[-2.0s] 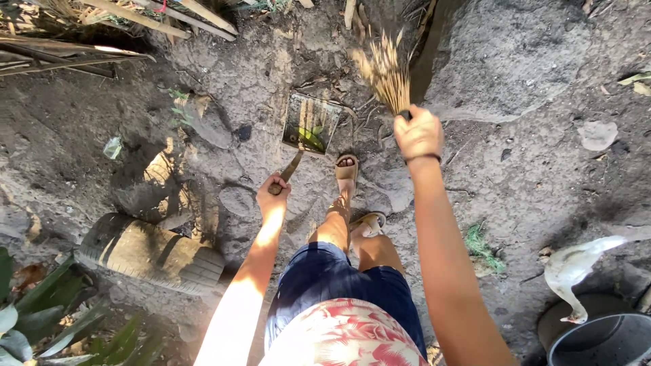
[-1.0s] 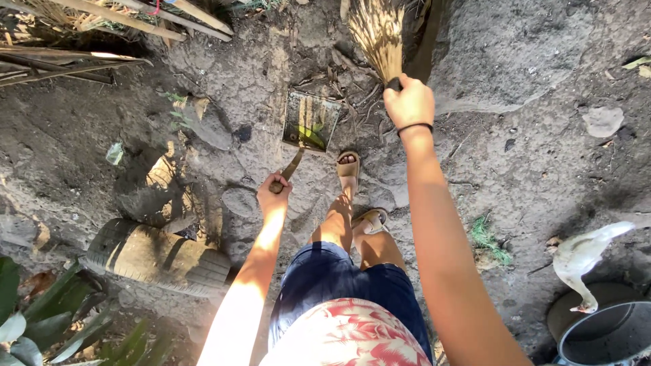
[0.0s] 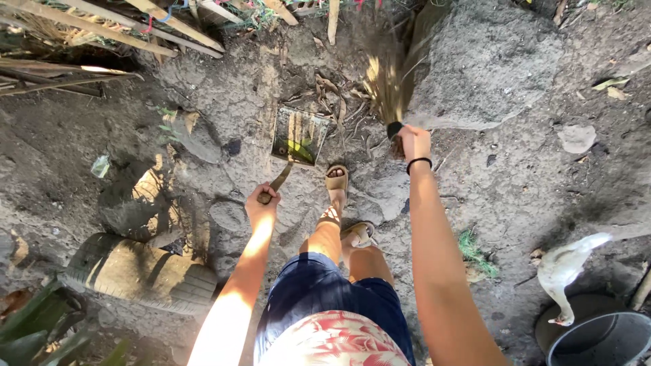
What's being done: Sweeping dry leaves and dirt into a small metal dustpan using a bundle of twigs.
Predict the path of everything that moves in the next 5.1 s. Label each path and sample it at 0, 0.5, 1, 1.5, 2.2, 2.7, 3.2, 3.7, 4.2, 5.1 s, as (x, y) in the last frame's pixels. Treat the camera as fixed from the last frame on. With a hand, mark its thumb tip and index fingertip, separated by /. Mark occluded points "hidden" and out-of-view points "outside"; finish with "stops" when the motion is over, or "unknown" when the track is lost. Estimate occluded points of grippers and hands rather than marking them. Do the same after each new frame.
twig broom with black binding: (390, 89) (401, 81) (416, 75) (415, 87) (383, 98) (357, 161) (355, 176) (360, 182) (355, 204) (351, 205)
metal dustpan with wooden handle: (300, 137) (305, 139) (303, 145) (298, 146) (292, 147) (291, 154) (298, 168) (306, 184) (308, 190) (307, 189)
left hand: (277, 195)/(272, 194) (276, 198)/(271, 198) (268, 213)/(261, 213) (286, 214)/(283, 203) (285, 217)/(285, 215) (286, 219)/(286, 219) (287, 229)/(289, 231) (279, 243)/(279, 241) (290, 241)/(289, 245) (286, 239)/(287, 241)
right hand: (405, 128)/(404, 127) (406, 123)/(411, 116) (418, 126)/(426, 116) (434, 127)/(443, 119) (372, 160)/(379, 141) (392, 224)/(394, 203) (384, 230)/(387, 214) (387, 237)/(392, 220) (378, 244)/(381, 230) (376, 243)/(377, 232)

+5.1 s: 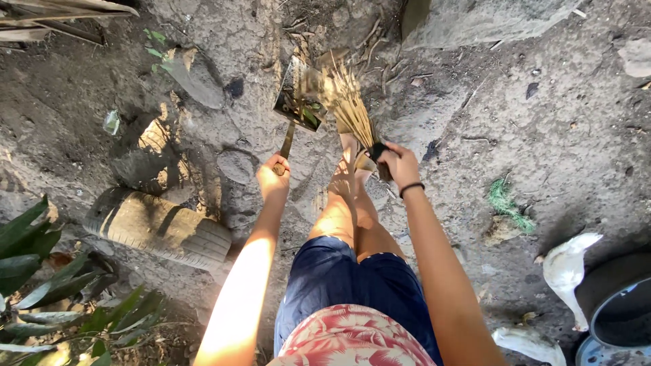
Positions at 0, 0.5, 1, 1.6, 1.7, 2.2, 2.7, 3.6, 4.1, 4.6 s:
twig broom with black binding: (354, 112) (371, 107) (354, 107) (358, 104) (366, 91) (367, 98) (353, 109) (398, 123) (396, 140) (360, 88)
metal dustpan with wooden handle: (302, 98) (307, 97) (303, 98) (298, 97) (301, 96) (300, 98) (298, 98) (306, 103) (296, 104) (274, 107)
left hand: (280, 158)/(281, 159) (284, 166)/(286, 165) (275, 157)/(278, 155) (275, 161)/(277, 163) (279, 168)/(281, 164) (274, 158)/(275, 160) (284, 168)/(284, 167) (272, 170)/(273, 169) (271, 165)/(273, 166) (250, 177)/(250, 175)
right hand: (383, 156)/(385, 146) (383, 163)/(394, 142) (369, 167)/(378, 148) (380, 160)/(390, 141) (383, 152)/(393, 137) (394, 156)/(403, 140) (372, 180)/(381, 164) (378, 155)/(376, 156) (387, 177)/(395, 171) (402, 144)/(406, 130)

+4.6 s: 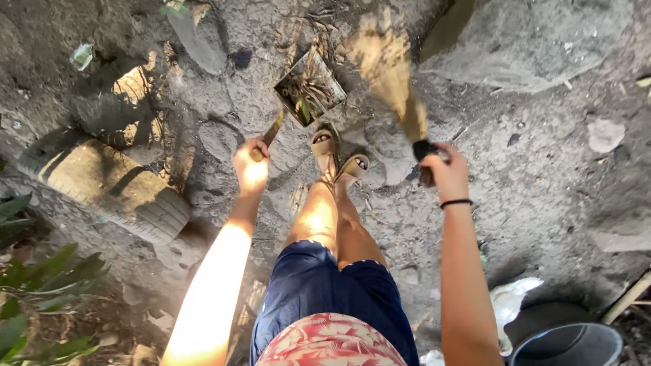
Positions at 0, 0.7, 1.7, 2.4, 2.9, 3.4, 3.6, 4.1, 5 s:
twig broom with black binding: (400, 95) (356, 84) (330, 81) outside outside outside outside outside (307, 27)
metal dustpan with wooden handle: (309, 88) (264, 85) (225, 86) (238, 83) (242, 84) (239, 82) (236, 81) (225, 84) (228, 79)
left hand: (264, 154)/(266, 152) (242, 154)/(242, 149) (231, 144)/(235, 140) (237, 159)/(235, 154) (243, 153)/(240, 150) (238, 150)/(236, 147) (236, 150)/(235, 147) (236, 149)/(235, 144) (235, 140)/(233, 136)
right hand: (427, 158)/(432, 146) (393, 142)/(394, 127) (335, 130)/(344, 121) (334, 51)/(343, 35) (368, 50)/(377, 34) outside outside (337, 17)/outside (370, 32)/(369, 11)

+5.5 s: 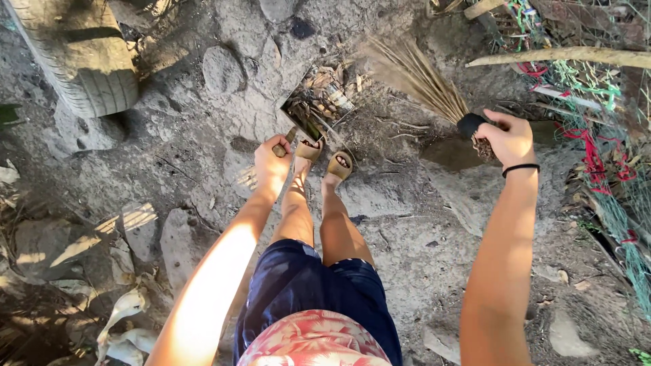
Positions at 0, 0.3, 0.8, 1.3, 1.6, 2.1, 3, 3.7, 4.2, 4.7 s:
twig broom with black binding: (435, 94) (442, 83) (460, 69) (426, 82) (382, 127) (357, 135) (343, 98) (364, 70) (345, 48) (338, 62)
metal dustpan with wooden handle: (317, 105) (317, 106) (319, 105) (318, 105) (314, 103) (312, 117) (282, 134) (278, 134) stops
left hand: (287, 152)/(287, 149) (287, 152)/(288, 150) (288, 149)/(288, 146) (291, 150)/(292, 147) (289, 151)/(291, 148) (287, 159)/(289, 156) (276, 185)/(270, 190) (272, 187)/(270, 184) (274, 185)/(274, 181) (278, 176)/(279, 171)
right hand: (480, 130)/(484, 110) (456, 125)/(457, 118) (487, 117)/(493, 103) (419, 134)/(425, 128) (423, 179)/(427, 163) (355, 190)/(367, 178) (359, 143)/(368, 126) (409, 83)/(408, 64) (373, 81)/(376, 63) (376, 95)/(374, 70)

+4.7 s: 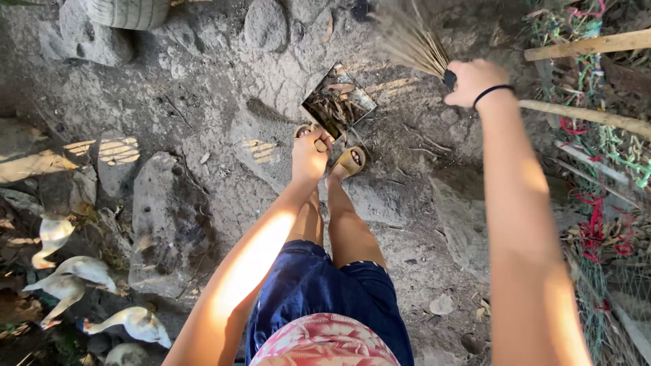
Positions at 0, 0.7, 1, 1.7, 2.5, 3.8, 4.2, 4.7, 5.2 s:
twig broom with black binding: (422, 51) (387, 130) (423, 117) (392, 155) (310, 60) (312, 143) (362, 200) (370, 237) (384, 232)
metal dustpan with wooden handle: (338, 103) (329, 101) (330, 104) (312, 107) (245, 98) (277, 114) (275, 125) (283, 180) (294, 230)
left hand: (323, 147)/(327, 144) (320, 149)/(322, 146) (317, 151)/(319, 149) (279, 165)/(275, 164) (212, 160)/(202, 157) (237, 157)/(229, 156) (234, 160)/(233, 159) (242, 208)/(235, 205) (260, 268)/(254, 270)
right hand: (449, 97)/(455, 72) (397, 182)/(410, 167) (440, 171)/(449, 159) (417, 220)/(428, 197) (322, 94)/(335, 83) (299, 194)/(318, 183) (353, 258)/(368, 248) (386, 289)/(388, 281) (396, 270)/(400, 260)

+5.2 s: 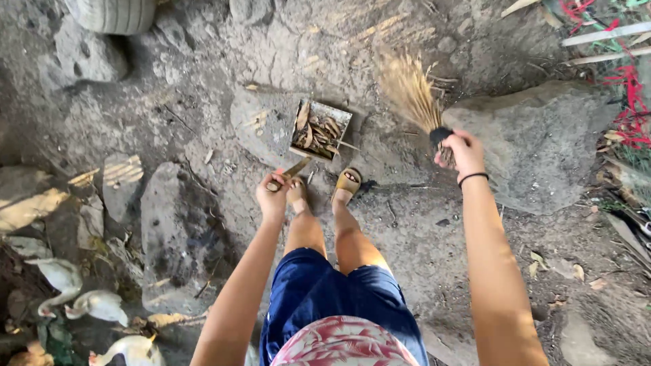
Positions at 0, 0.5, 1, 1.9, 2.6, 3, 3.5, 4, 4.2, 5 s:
twig broom with black binding: (420, 104) (355, 134) (359, 83) (364, 148) (335, 151) (345, 130) (330, 149) (327, 151) (334, 172) (376, 231)
metal dustpan with wooden handle: (319, 131) (314, 146) (310, 147) (315, 150) (304, 158) (306, 158) (310, 165) (309, 170) (309, 170) (301, 213)
left hand: (289, 185)/(283, 186) (300, 189)/(296, 189) (298, 193)/(295, 191) (302, 194)/(299, 192) (299, 192)/(297, 191) (298, 206)/(295, 205) (286, 195)/(280, 194) (288, 195)/(282, 194) (289, 203)/(283, 203) (266, 267)/(258, 270)
right hand: (444, 142)/(445, 136) (362, 187)/(372, 170) (370, 126)/(378, 109) (383, 188)/(387, 171) (359, 186)/(361, 172) (378, 162)/(379, 143) (362, 179)/(361, 167) (357, 198)/(354, 174) (371, 214)/(368, 196) (391, 284)/(403, 265)

